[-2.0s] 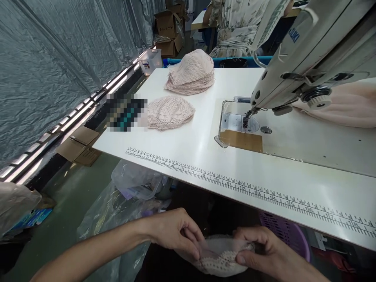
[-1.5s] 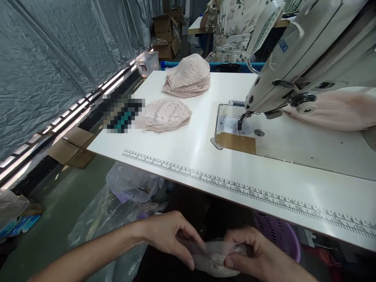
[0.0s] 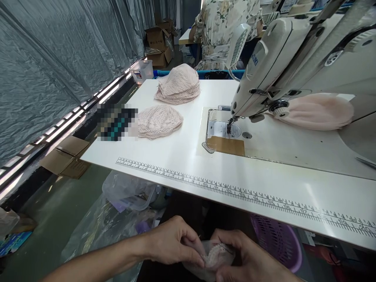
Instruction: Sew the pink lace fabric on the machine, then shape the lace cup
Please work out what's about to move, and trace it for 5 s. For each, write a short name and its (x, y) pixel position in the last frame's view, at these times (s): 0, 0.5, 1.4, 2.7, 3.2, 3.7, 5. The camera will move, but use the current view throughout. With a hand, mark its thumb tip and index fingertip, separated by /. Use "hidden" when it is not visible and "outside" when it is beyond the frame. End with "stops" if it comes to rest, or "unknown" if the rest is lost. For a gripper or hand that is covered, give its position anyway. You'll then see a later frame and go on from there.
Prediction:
left hand: (207, 271)/(208, 263) (206, 265)/(204, 260) (211, 269)/(204, 263) (202, 266)/(209, 261) (202, 260)/(206, 256) (202, 257)/(204, 252) (211, 263)/(210, 256)
right hand: (212, 275)/(215, 263) (212, 262)/(214, 260) (211, 250)/(214, 263) unknown

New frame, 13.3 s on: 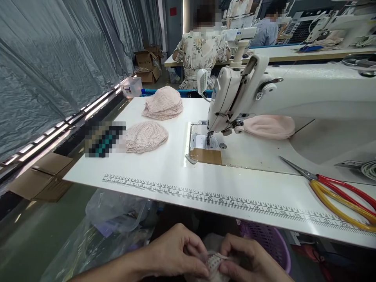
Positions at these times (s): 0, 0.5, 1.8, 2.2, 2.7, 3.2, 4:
pink lace cup with sheer mesh lining: (211, 262) (208, 266) (212, 278) (211, 273) (211, 279) (210, 276) (211, 270)
left hand: (213, 280)/(211, 270) (212, 281)/(213, 272) (202, 280)/(210, 278) outside/(211, 277) (207, 281)/(210, 276) (200, 277)/(213, 274) (210, 279)/(209, 272)
right hand: (219, 263)/(223, 267) (207, 262)/(216, 266) (218, 266)/(228, 277) (217, 268)/(229, 277) (216, 269)/(226, 278) (214, 264)/(225, 276) (209, 253)/(220, 268)

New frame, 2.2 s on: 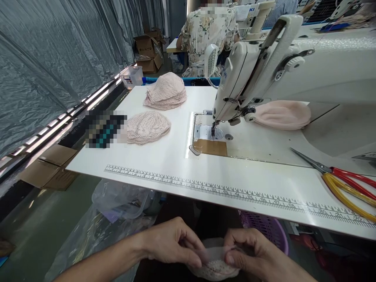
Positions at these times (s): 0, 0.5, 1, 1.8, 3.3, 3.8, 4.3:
left hand: (207, 271)/(214, 264) (209, 268)/(213, 263) (203, 264)/(215, 262) (213, 267)/(212, 259) (210, 277)/(215, 269) (207, 272)/(218, 267) (202, 268)/(215, 263)
right hand: (220, 257)/(232, 265) (219, 258)/(228, 266) (218, 253)/(228, 263) (212, 242)/(223, 256) (216, 265)/(227, 267) (218, 262)/(226, 265) (218, 260)/(225, 263)

